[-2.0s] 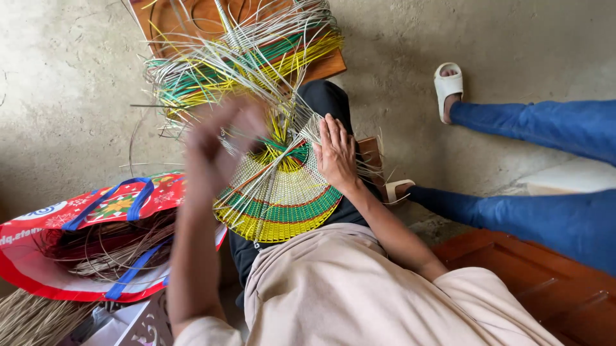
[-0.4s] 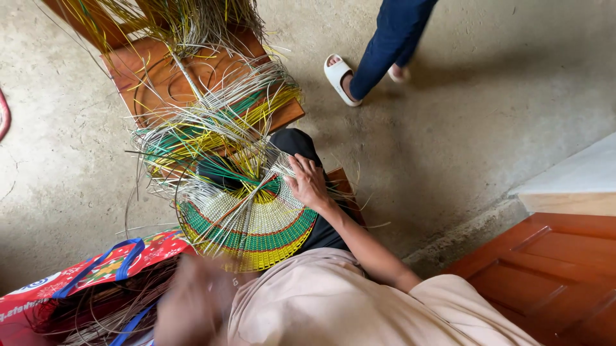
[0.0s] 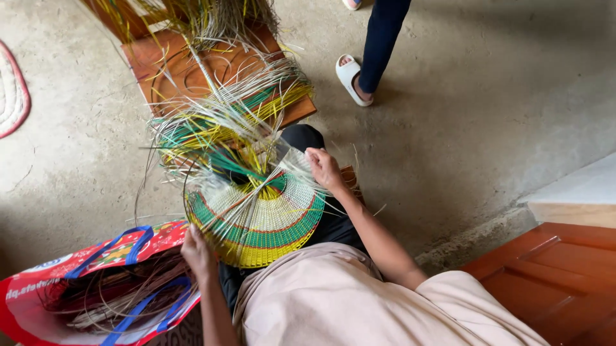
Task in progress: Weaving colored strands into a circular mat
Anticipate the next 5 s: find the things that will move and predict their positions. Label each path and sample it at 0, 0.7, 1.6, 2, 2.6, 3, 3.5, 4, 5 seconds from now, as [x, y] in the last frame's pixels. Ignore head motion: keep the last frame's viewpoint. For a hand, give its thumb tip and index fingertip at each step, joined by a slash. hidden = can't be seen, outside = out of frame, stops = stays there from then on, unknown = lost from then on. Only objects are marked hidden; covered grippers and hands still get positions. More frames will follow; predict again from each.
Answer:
green, yellow and white woven mat: [256, 210] [302, 177] [303, 183] [302, 183] [293, 188] [298, 188] [298, 183] [297, 187] [300, 190]
left hand: [195, 227]/[201, 226] [254, 214]/[248, 220] [328, 132]/[321, 127] [318, 123]/[310, 124] [313, 125]/[310, 122] [326, 135]/[326, 127] [321, 149]/[333, 137] [324, 136]/[324, 134] [329, 137]/[321, 138]
right hand: [306, 156]/[306, 149] [350, 120]/[342, 115] [356, 137]/[336, 128] [357, 140]/[333, 128] [344, 140]/[331, 137] [335, 116]/[336, 126] [363, 115]/[360, 118] [333, 129]/[337, 138] [341, 136]/[341, 150]

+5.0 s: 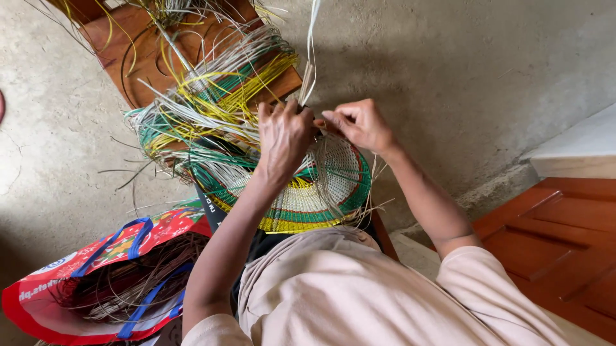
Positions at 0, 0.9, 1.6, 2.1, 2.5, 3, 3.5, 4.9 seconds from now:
green, yellow and white woven mat: [291, 181] [290, 183] [286, 185] [291, 185] [288, 187] [282, 184] [282, 191] [271, 197]
left hand: [316, 121]/[307, 122] [313, 122]/[310, 117] [302, 125]/[311, 121] [321, 132]/[318, 120] [320, 128]/[318, 124] [283, 178]/[286, 176] [277, 182]/[278, 187] [274, 198]/[271, 208]
right hand: [328, 119]/[330, 134] [319, 118]/[322, 131] [314, 172]/[304, 172] [333, 92]/[329, 104] [319, 117]/[311, 110] [322, 114]/[315, 111] [311, 125]/[310, 124] [288, 179]/[280, 174]

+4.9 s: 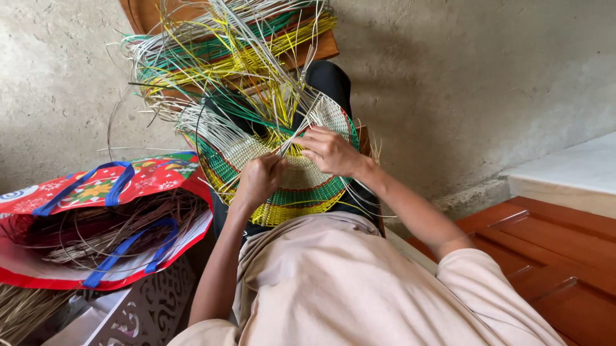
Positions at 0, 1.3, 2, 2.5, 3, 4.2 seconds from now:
green, yellow and white woven mat: [281, 161] [274, 155] [273, 153] [273, 151] [274, 150] [267, 150]
left hand: [284, 163]/[279, 173] [237, 224]/[239, 219] [244, 211]/[236, 205] [230, 207]/[229, 204] [231, 207]/[232, 196] [231, 212]/[230, 210]
right hand: [302, 147]/[294, 140] [245, 202]/[250, 200] [252, 202]/[263, 200] [242, 197]/[251, 197] [237, 195]/[247, 196] [234, 192]/[240, 184]

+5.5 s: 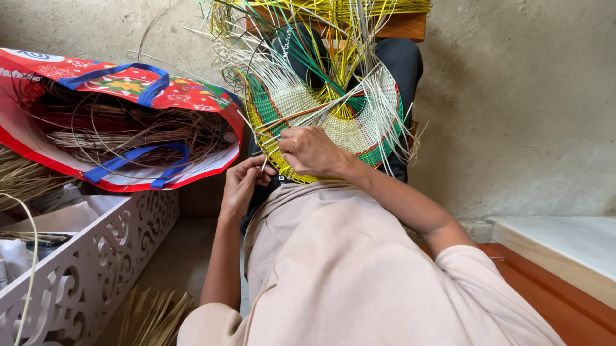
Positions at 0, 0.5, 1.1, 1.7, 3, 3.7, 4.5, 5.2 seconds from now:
green, yellow and white woven mat: [323, 119] [323, 119] [321, 121] [319, 119] [305, 121] [301, 123] [516, 62] [323, 129]
left hand: [259, 168]/[267, 159] [266, 165]/[266, 158] [266, 162]/[263, 167] [263, 164]/[260, 174] [236, 155]/[238, 155] [222, 145]/[223, 140] outside [250, 140]/[246, 144]
right hand: [286, 154]/[291, 154] [274, 153]/[281, 158] [274, 157]/[272, 159] [281, 159]/[272, 156] [379, 82]/[374, 73] [377, 97]/[381, 83] unknown

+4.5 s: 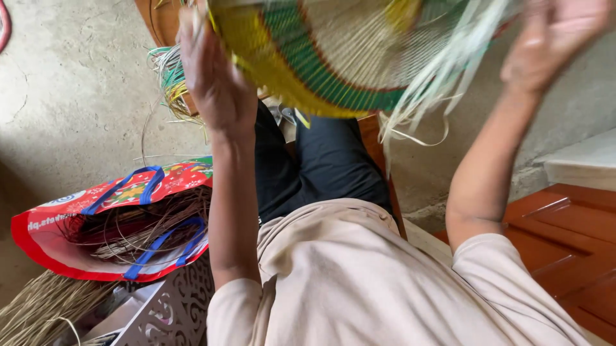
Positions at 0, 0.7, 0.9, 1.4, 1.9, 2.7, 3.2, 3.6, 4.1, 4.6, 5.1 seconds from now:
green, yellow and white woven mat: [361, 34] [282, 152] [280, 155] [281, 151] [280, 148] [283, 145] [281, 147] [283, 151] stops
left hand: [207, 38]/[202, 8] [225, 193]/[225, 197] [224, 197]/[223, 205] [222, 151]/[216, 142] [318, 119]/[314, 120] [316, 113]/[315, 116] [313, 120]/[313, 123] stops

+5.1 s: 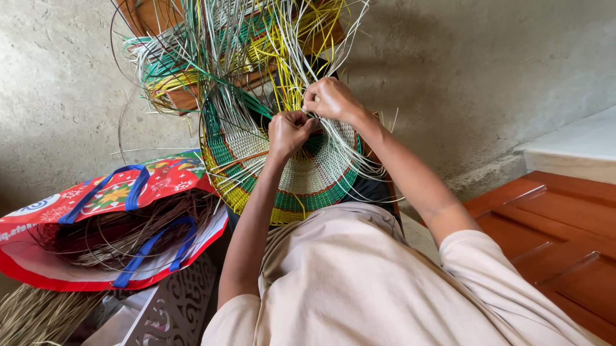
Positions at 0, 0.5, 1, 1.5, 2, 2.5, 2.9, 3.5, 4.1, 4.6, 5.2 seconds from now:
right hand: [308, 103]/[309, 106] [313, 138]/[323, 146] [327, 123]/[334, 130] [303, 103]/[311, 111] [310, 113]/[316, 114] [323, 119]/[329, 124] [317, 103]/[311, 108] [319, 103]/[330, 112] [309, 134]/[318, 135] [323, 115]/[328, 116] [317, 107]/[326, 111]

